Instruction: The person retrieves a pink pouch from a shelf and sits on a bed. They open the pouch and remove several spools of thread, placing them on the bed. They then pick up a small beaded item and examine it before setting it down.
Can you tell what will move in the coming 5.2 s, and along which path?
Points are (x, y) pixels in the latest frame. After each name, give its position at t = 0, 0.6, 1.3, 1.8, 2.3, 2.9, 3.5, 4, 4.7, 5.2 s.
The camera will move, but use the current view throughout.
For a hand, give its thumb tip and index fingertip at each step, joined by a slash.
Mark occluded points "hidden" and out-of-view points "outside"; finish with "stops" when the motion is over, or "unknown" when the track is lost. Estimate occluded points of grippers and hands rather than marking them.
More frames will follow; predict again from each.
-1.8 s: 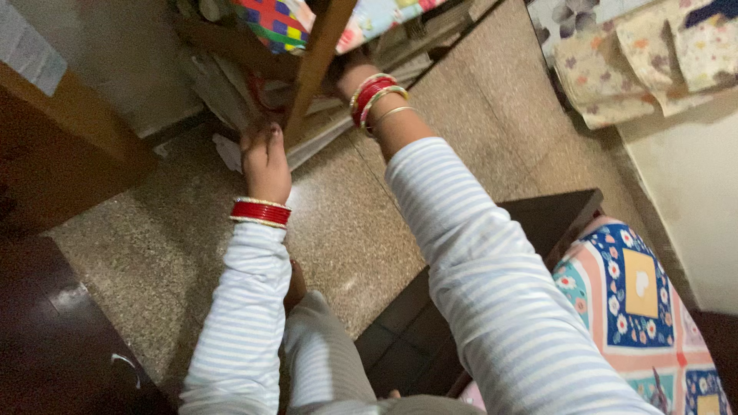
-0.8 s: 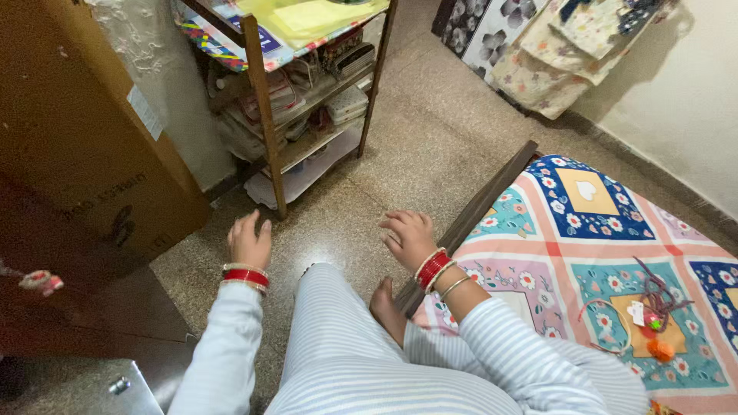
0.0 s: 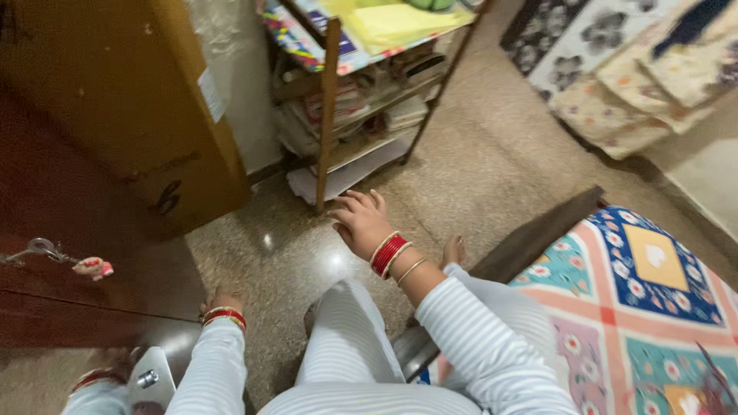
fluffy pink zip pouch: hidden hidden (199, 341) (240, 327) (244, 336) (214, 322) (234, 290) (345, 293) (355, 262) (366, 238)
dark wooden drawer: hidden (187, 343) (218, 337) (238, 330) (243, 333) (230, 318) (172, 254) (207, 398) stops
left hand: (247, 291)/(222, 282) (215, 354)/(194, 360) (252, 334)/(221, 341) (260, 340)/(225, 340) (254, 355)/(231, 354) (234, 353)/(211, 363) (264, 336)/(250, 330) (353, 326)/(346, 326) (355, 288)/(343, 282) (363, 266)/(352, 264)
right hand: (338, 230)/(333, 218) (292, 268)/(276, 256) (278, 303)/(267, 288) (271, 327)/(260, 305) (270, 327)/(264, 306) (259, 316)/(246, 303) (269, 320)/(255, 312) (386, 187)/(390, 172) (363, 162)/(369, 159) (409, 160)/(401, 144)

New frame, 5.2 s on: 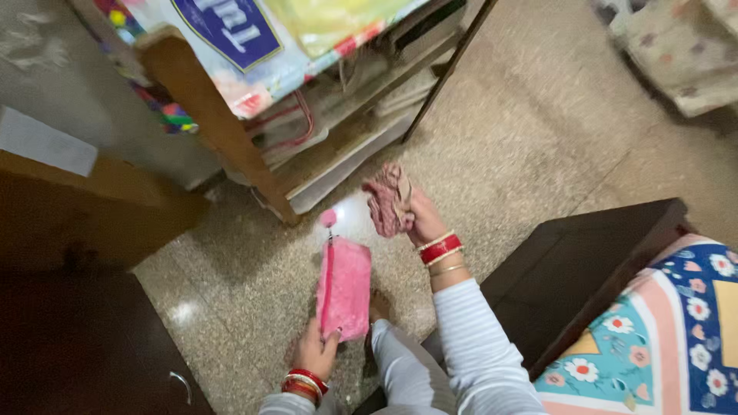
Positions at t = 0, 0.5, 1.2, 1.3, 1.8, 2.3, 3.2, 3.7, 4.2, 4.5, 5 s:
fluffy pink zip pouch: (344, 288) (318, 315) outside outside outside outside outside outside outside outside outside
dusty pink patterned cloth: (390, 199) (330, 149) (330, 149) (330, 149) (330, 149) (330, 149) (330, 149) hidden hidden hidden hidden
left hand: (337, 332)/(324, 324) (299, 373)/(291, 351) outside outside outside outside outside/(514, 403) outside/(469, 414) outside outside outside
right hand: (401, 201)/(391, 169) (428, 252)/(431, 215) outside outside outside outside outside outside outside outside outside

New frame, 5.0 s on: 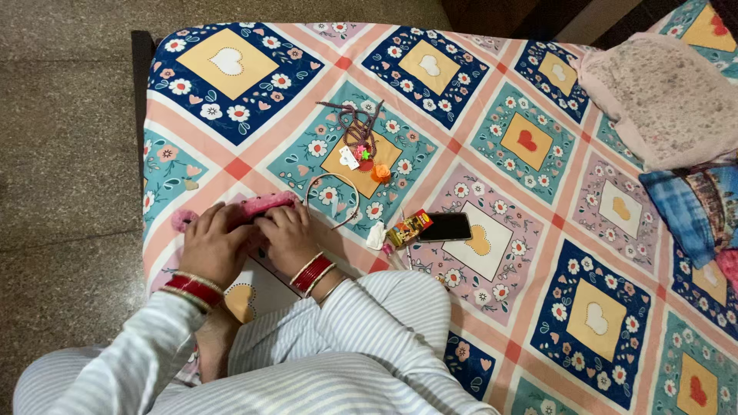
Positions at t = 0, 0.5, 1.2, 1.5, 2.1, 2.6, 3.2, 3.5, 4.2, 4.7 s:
fluffy pink zip pouch: (256, 212) (259, 228) (267, 274) stops
thin pale headband: (332, 199) (332, 199) (336, 194) (325, 210) (324, 169) (382, 164) (355, 168) (314, 170) (292, 210) (282, 227)
bunch of colourful hair clips and purple braided cord: (362, 148) (362, 148) (362, 148) (362, 148) (362, 148) (369, 134) (364, 137) (336, 142) (296, 197) (289, 218)
left hand: (245, 243)/(249, 230) (249, 244)/(245, 210) (245, 276)/(249, 268) (258, 245)/(263, 232) (313, 186)/(319, 191) (353, 168)/(355, 132) (336, 160)/(344, 153) (305, 164)/(307, 158) (286, 203)/(289, 206) (281, 221)/(285, 223)
right hand: (271, 239)/(260, 220) (267, 268)/(274, 257) (355, 183)/(358, 185) (329, 194)/(341, 194) (317, 166)/(322, 169) (396, 158)/(398, 150) (365, 154)/(369, 155) (324, 153)/(328, 151) (304, 181)/(300, 170) (304, 196)/(294, 181)

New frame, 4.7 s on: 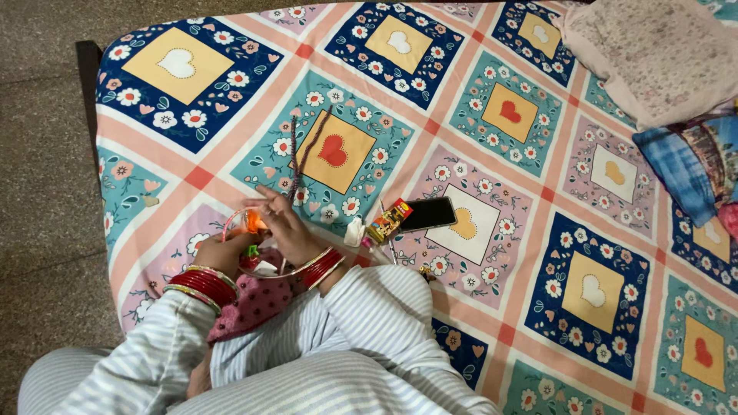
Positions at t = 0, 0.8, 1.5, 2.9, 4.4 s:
thin pale headband: (251, 242) (156, 255) outside hidden hidden
bunch of colourful hair clips and purple braided cord: (254, 234) (112, 293) outside hidden hidden
crumpled white tissue: (354, 232) (320, 262) hidden outside outside
left hand: (252, 234)/(258, 235) (126, 261)/(140, 250) outside unknown
right hand: (267, 207)/(258, 190) (315, 247)/(310, 246) (200, 365)/(202, 352) outside outside

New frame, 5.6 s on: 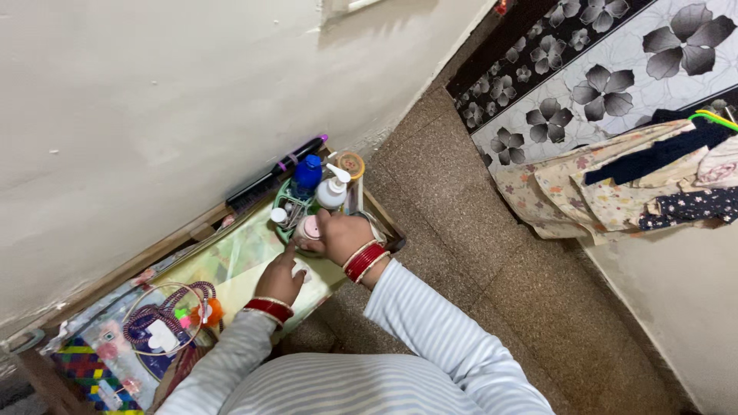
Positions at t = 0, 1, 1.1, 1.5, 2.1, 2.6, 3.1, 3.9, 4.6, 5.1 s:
crumpled white tissue: (300, 271) (292, 262) (289, 259) (297, 272) (297, 273) (265, 248) (293, 210) (336, 193) (329, 192) (346, 188)
pink powder bottle: (309, 229) (330, 223) (329, 223) (317, 239) (306, 239) (310, 239) (311, 230) stops
white cream tube with purple label: (359, 196) (359, 196) (359, 196) (359, 196) (359, 196) (359, 196) (359, 196) (371, 194) (432, 197) (422, 192)
left hand: (302, 275)/(290, 245) (293, 262)/(285, 247) (288, 258)/(282, 246) (295, 270)/(289, 238) (293, 270)/(290, 246) (267, 250)/(265, 238) (280, 213)/(278, 200) (327, 200)/(322, 186) (328, 213)/(322, 211) (335, 212)/(334, 206)
right hand: (301, 247)/(322, 221) (341, 229)/(354, 208) (340, 233)/(353, 212) (319, 254)/(331, 228) (304, 257)/(316, 231) (308, 260)/(324, 232) (399, 214)/(398, 208) (369, 190)/(375, 196) (435, 201)/(432, 205) (426, 197)/(420, 199)

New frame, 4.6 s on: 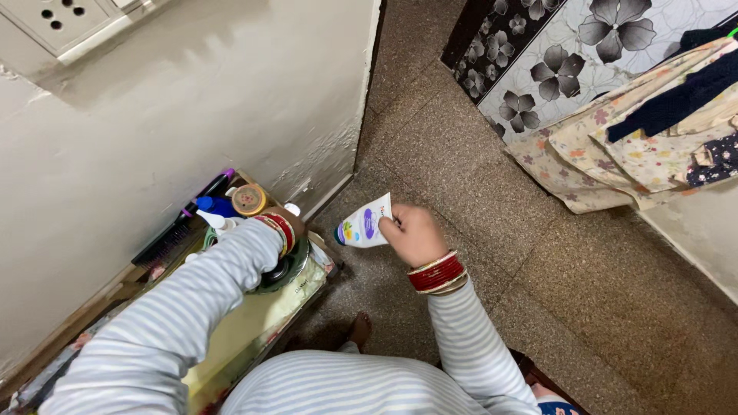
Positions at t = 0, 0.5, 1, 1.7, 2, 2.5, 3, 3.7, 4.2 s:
white cream tube with purple label: (364, 225) (340, 226) (284, 233) (264, 220) (264, 220) (264, 220) hidden hidden hidden
small pale hair clips: hidden hidden hidden (303, 202) (332, 276) outside outside outside outside
left hand: (292, 235)/(288, 232) (285, 241)/(286, 233) (230, 269)/(250, 226) (204, 277)/(217, 249) (279, 316)/(284, 291) outside outside outside outside
right hand: (382, 220)/(384, 223) (361, 223)/(360, 223) (294, 232)/(304, 237) (309, 200)/(301, 213) (334, 269)/(323, 255) outside outside outside outside

